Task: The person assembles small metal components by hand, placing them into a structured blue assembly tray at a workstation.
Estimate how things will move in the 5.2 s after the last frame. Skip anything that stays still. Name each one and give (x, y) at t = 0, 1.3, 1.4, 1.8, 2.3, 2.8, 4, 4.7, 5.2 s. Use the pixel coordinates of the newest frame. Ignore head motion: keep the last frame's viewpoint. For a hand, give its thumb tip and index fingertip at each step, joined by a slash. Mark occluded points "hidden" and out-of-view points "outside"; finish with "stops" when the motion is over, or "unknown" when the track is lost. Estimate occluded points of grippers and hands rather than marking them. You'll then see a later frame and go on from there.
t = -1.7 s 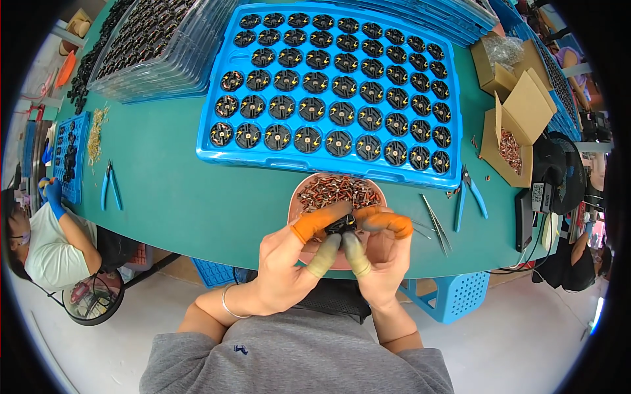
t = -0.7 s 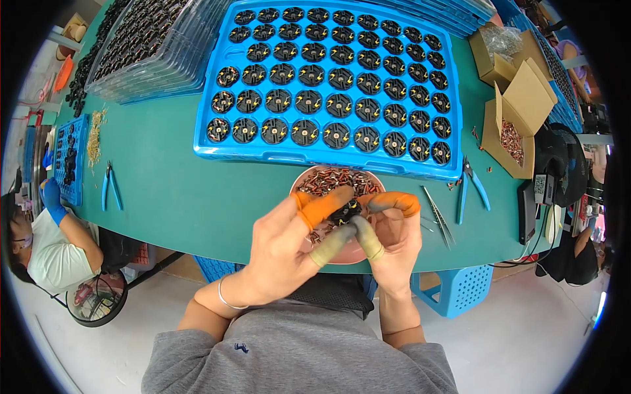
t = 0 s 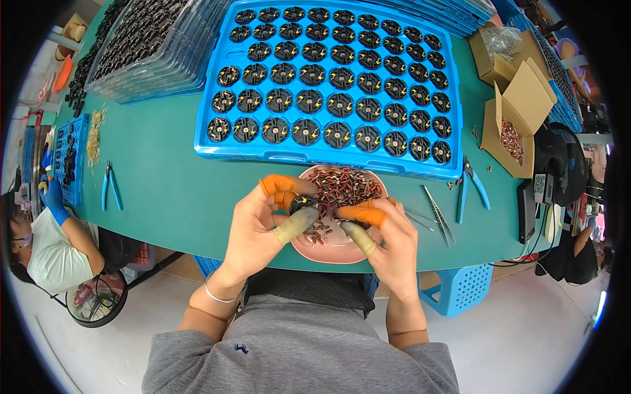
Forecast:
round black plastic motor end cap: (304, 205) (328, 239) (336, 238) (342, 238) (341, 241) (343, 213) (334, 216) stops
small copper coil with wire leads: (335, 218) (345, 224) (350, 223) (352, 225) (348, 223) (359, 224) hidden hidden hidden
left hand: (312, 215)/(312, 186) (330, 224)/(337, 217) (337, 230)/(340, 216) (341, 233)/(342, 217) (339, 233)/(338, 221) (339, 234)/(330, 188) (331, 239)/(328, 200) (332, 230)/(324, 195) (332, 229)/(322, 195)
right hand: (348, 229)/(350, 211) (352, 233)/(363, 218) (352, 232)/(362, 218) (352, 232)/(359, 217) (351, 229)/(359, 219) (364, 226)/(369, 212) (345, 231)/(354, 216) (345, 231)/(358, 220) (348, 231)/(358, 225)

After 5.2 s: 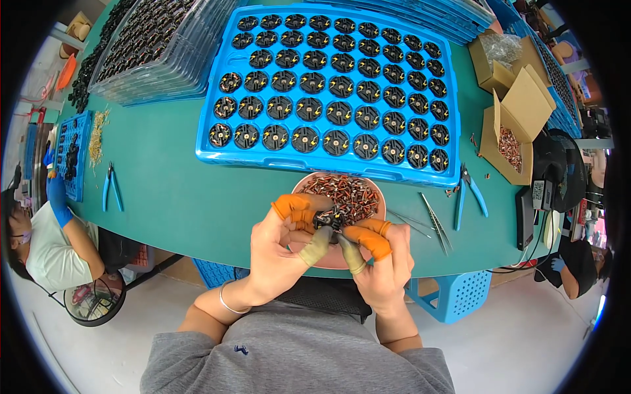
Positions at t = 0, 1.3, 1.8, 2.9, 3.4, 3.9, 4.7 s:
right hand: (344, 236)/(355, 231) (339, 248)/(355, 237) (343, 249)/(352, 235) (344, 238)/(359, 215) (342, 236)/(356, 212) stops

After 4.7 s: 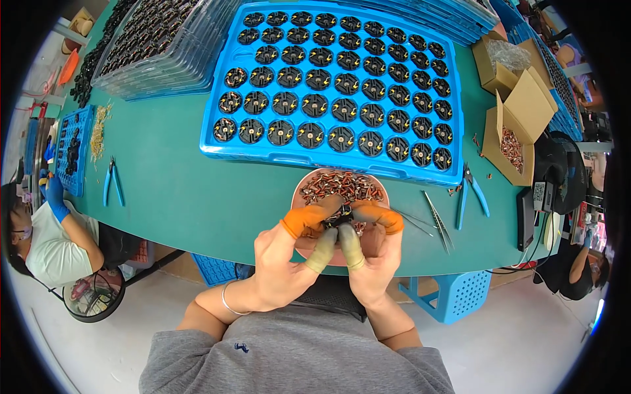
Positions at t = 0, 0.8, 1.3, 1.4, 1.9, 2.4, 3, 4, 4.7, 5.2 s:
round black plastic motor end cap: (338, 217) (340, 220) (340, 220) (339, 220) (339, 220) (340, 219) (334, 212) (234, 52) (240, 54) (240, 54)
round black plastic motor end cap: (247, 36) (247, 36) (247, 36) (247, 36) (247, 36) (247, 36) (247, 36) (247, 36) (253, 39) (266, 109)
left hand: (323, 236)/(322, 206) (328, 242)/(326, 210) (329, 238)/(326, 204) (328, 240)/(326, 208) (329, 241)/(328, 206) (331, 240)/(330, 206) (332, 233)/(326, 198) (228, 62)/(245, 43) (244, 32)/(243, 28) (270, 109)/(258, 70)
right hand: (341, 231)/(362, 207) (351, 234)/(363, 211) (352, 235)/(360, 210) (352, 235)/(361, 210) (351, 236)/(362, 208) (350, 236)/(365, 209) (348, 227)/(358, 199) (361, 219)/(381, 189) (393, 222)/(393, 205) (343, 231)/(343, 217)

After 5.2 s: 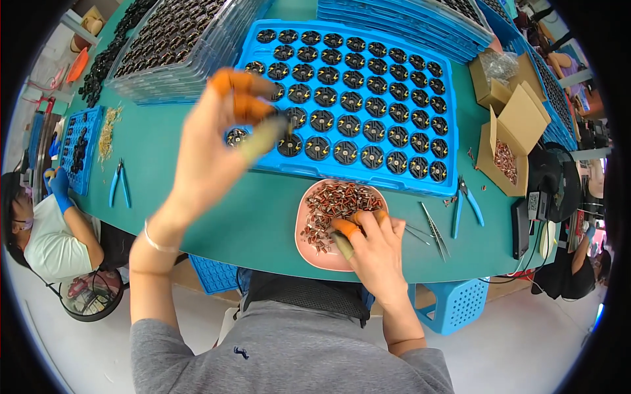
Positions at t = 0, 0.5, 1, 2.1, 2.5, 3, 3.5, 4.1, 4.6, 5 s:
round black plastic motor end cap: (275, 123) (316, 239) (312, 234) (320, 250) (317, 254) (338, 235) (336, 233) stops
left hand: (278, 123)/(268, 87) (329, 246)/(330, 230) (331, 239)/(330, 226) (339, 246)/(338, 236) (336, 249)/(333, 242) (341, 258)/(341, 217) (335, 254)/(334, 211) (331, 255)/(332, 213) (328, 242)/(328, 208) (331, 244)/(330, 210)
right hand: (342, 239)/(342, 225) (350, 244)/(350, 224) (349, 245)/(354, 227) (346, 246)/(356, 231) (343, 248)/(356, 231) (352, 245)/(361, 231) (346, 247)/(351, 234) stops

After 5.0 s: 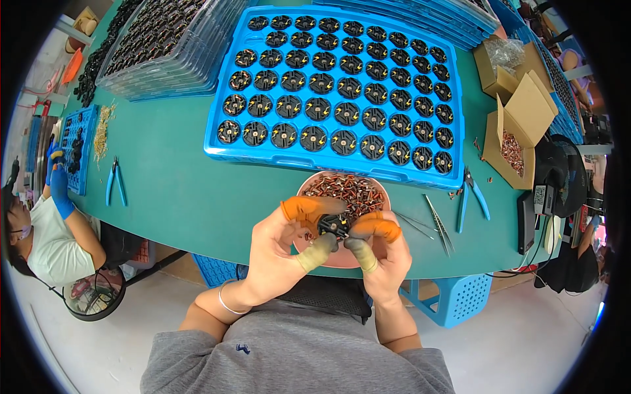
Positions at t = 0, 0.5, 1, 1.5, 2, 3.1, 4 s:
round black plastic motor end cap: (334, 226) (339, 230) (339, 229) (342, 228) (341, 228) (344, 222) (301, 207)
left hand: (332, 240)/(331, 204) (339, 247)/(336, 209) (339, 247)/(333, 212) (344, 242)/(338, 211) (343, 239)/(336, 210) (333, 239)/(332, 209) (309, 217)/(307, 188)
right hand: (346, 240)/(357, 230) (349, 253)/(365, 220) (347, 245)/(365, 216) (350, 241)/(366, 217) (348, 240)/(364, 217) (348, 237)/(365, 214) (329, 236)/(329, 224)

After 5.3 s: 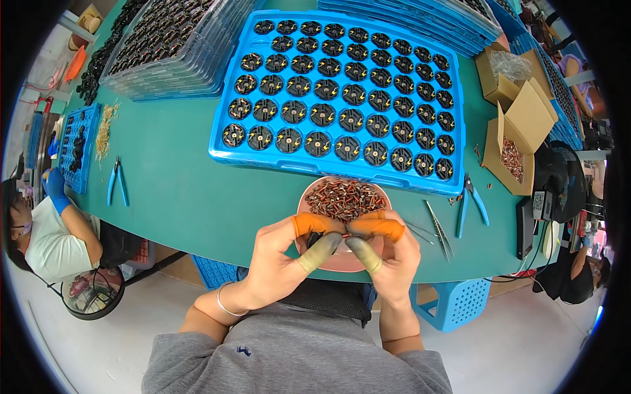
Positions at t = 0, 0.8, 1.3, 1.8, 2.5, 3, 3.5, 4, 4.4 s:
round black plastic motor end cap: (315, 241) (319, 246) (316, 243) (343, 220) (339, 222) (341, 222) (329, 218) (334, 223) (339, 226)
small copper coil with wire leads: (346, 235) (349, 236) (346, 234) (369, 228) (350, 232) (349, 231) hidden hidden hidden
left hand: (332, 240)/(335, 230) (335, 242)/(337, 232) (332, 240)/(333, 233) (343, 248)/(339, 207) (333, 242)/(334, 202) (333, 242)/(333, 202) (330, 232)/(326, 196) (332, 240)/(333, 204) (336, 242)/(336, 203)
right hand: (349, 242)/(359, 227) (348, 243)/(356, 228) (344, 240)/(354, 226) (369, 231)/(373, 221) (353, 236)/(356, 222) (353, 237)/(358, 223) (345, 240)/(359, 224) (345, 240)/(359, 229) (348, 247)/(357, 236)

